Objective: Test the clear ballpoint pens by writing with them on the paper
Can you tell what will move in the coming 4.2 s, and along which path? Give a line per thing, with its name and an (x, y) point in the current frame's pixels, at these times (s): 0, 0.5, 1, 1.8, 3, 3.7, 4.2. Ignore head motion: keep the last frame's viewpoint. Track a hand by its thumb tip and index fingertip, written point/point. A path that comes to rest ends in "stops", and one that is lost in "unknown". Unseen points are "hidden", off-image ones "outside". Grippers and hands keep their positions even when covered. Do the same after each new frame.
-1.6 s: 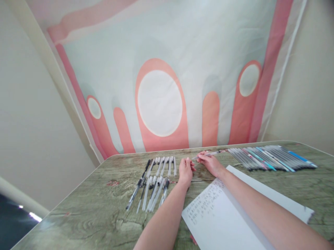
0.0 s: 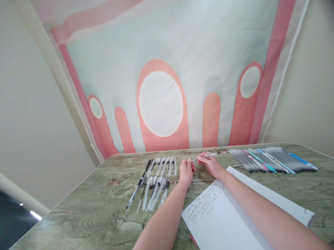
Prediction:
thin pen refill: (205, 156) (205, 157) (207, 155) (204, 156) (201, 157) (190, 162) (185, 164)
left hand: (190, 158)/(192, 163) (190, 159)/(193, 163) (191, 167)/(194, 158) (190, 161)/(191, 158) (195, 161)/(194, 160) (186, 159)/(181, 156) (184, 157)/(176, 153)
right hand: (199, 158)/(198, 159) (199, 158)/(199, 159) (205, 154)/(205, 153) (203, 154)/(204, 154) (211, 149)/(204, 155) (196, 162)/(197, 171) (191, 168)/(195, 173)

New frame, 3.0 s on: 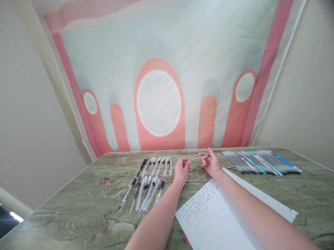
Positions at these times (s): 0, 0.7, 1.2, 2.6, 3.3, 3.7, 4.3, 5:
thin pen refill: (197, 158) (186, 163) (181, 164) (180, 162) (220, 154) (226, 157) hidden hidden
white paper with handwriting: (223, 218) (223, 218) (223, 218) (223, 218) (223, 218) (229, 217) (227, 216) (214, 216)
left hand: (190, 162)/(190, 161) (182, 159)/(177, 156) (180, 157)/(173, 154) (179, 155)/(170, 151) (214, 187)/(216, 182) (215, 187)/(219, 183) (215, 188)/(221, 188) (179, 167)/(181, 167)
right hand: (207, 150)/(199, 156) (192, 163)/(192, 171) (186, 169)/(190, 174) (186, 167)/(188, 170) (224, 156)/(225, 159) (233, 164)/(234, 166) (225, 164)/(228, 164) (202, 163)/(204, 167)

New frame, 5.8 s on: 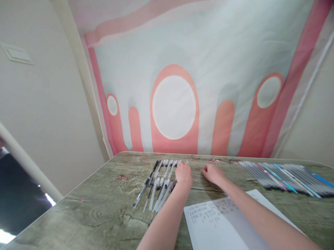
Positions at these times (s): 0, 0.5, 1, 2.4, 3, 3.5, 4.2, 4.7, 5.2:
clear ballpoint pen: (187, 165) (191, 166) (218, 162) (218, 160) (206, 167) (211, 167) stops
thin black ink refill: hidden hidden (198, 170) (205, 165) hidden hidden hidden hidden hidden
translucent pen cap: (183, 162) (183, 162) (183, 162) (183, 162) (183, 162) (183, 162) (183, 162) (187, 165) (191, 167)
left hand: (185, 168)/(187, 167) (184, 169)/(184, 168) (195, 176)/(196, 174) (201, 169)/(204, 167) (198, 164)/(198, 156) (180, 164)/(183, 162) (181, 167)/(183, 169) (185, 169)/(187, 171) (191, 169)/(194, 167)
right hand: (204, 170)/(205, 173) (193, 170)/(193, 167) (216, 161)/(216, 163) (213, 163)/(213, 161) (207, 165)/(207, 165) (211, 163)/(212, 165) stops

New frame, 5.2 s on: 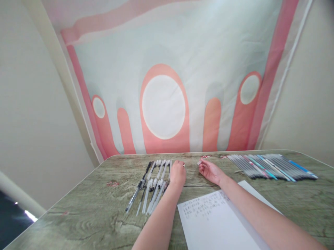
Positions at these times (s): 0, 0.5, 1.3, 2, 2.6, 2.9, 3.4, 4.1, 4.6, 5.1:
translucent pen cap: (184, 165) (193, 163) stops
left hand: (183, 167)/(186, 165) (193, 164)/(196, 161) (192, 165)/(194, 162) (191, 165)/(192, 162) (191, 162)/(192, 162) (190, 162)/(191, 164) (190, 163)/(190, 162) (191, 161)/(192, 162) (194, 163)/(190, 159) (191, 162)/(195, 167)

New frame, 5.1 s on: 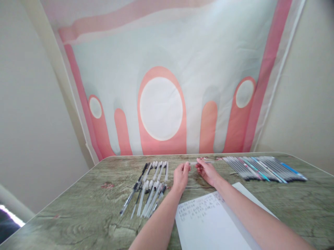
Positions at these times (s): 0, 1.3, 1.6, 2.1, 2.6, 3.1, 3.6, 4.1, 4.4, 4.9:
clear ballpoint pen: (200, 162) (199, 162) (200, 163) (200, 163) (200, 163) (199, 163) (197, 159) (204, 162) (210, 156) (242, 174)
white paper with handwriting: (216, 222) (216, 222) (216, 222) (216, 222) (216, 222) (216, 222) (216, 222) (216, 222) (224, 225) (234, 228)
translucent pen cap: (188, 164) (187, 165) (188, 166) (188, 166) (188, 166) (189, 167) (187, 163) (180, 167) stops
left hand: (188, 164)/(191, 169) (189, 166)/(190, 163) (186, 164)/(189, 170) (188, 165)/(188, 165) (190, 166)/(190, 168) (188, 165)/(190, 171) (186, 164)/(187, 168) (203, 175)/(202, 184) (214, 199)/(205, 191) (214, 198)/(205, 191)
right hand: (197, 160)/(198, 162) (197, 161)/(197, 163) (196, 161)/(196, 163) (197, 161)/(197, 163) (197, 161)/(197, 164) (197, 161)/(196, 165) (199, 159)/(197, 164) (202, 158)/(200, 155) (209, 151)/(204, 154) (231, 173)/(230, 174)

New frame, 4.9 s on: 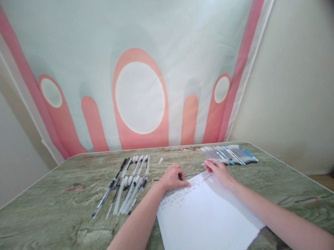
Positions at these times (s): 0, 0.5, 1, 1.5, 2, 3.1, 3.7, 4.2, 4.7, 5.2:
clear ballpoint pen: (215, 162) (218, 166) (219, 166) (219, 166) (220, 165) (189, 159) stops
left hand: (191, 187)/(183, 181) (191, 186)/(183, 181) (190, 186)/(184, 181) (191, 187)/(183, 181) (190, 186)/(183, 181) (191, 189)/(184, 183) (159, 164)/(161, 161) (161, 165)/(163, 163) (160, 164)/(159, 164) (160, 163)/(158, 163)
right hand: (206, 162)/(205, 163) (210, 167)/(213, 171) (211, 168)/(213, 171) (211, 167)/(213, 170) (211, 167)/(213, 170) (184, 156)/(182, 156) stops

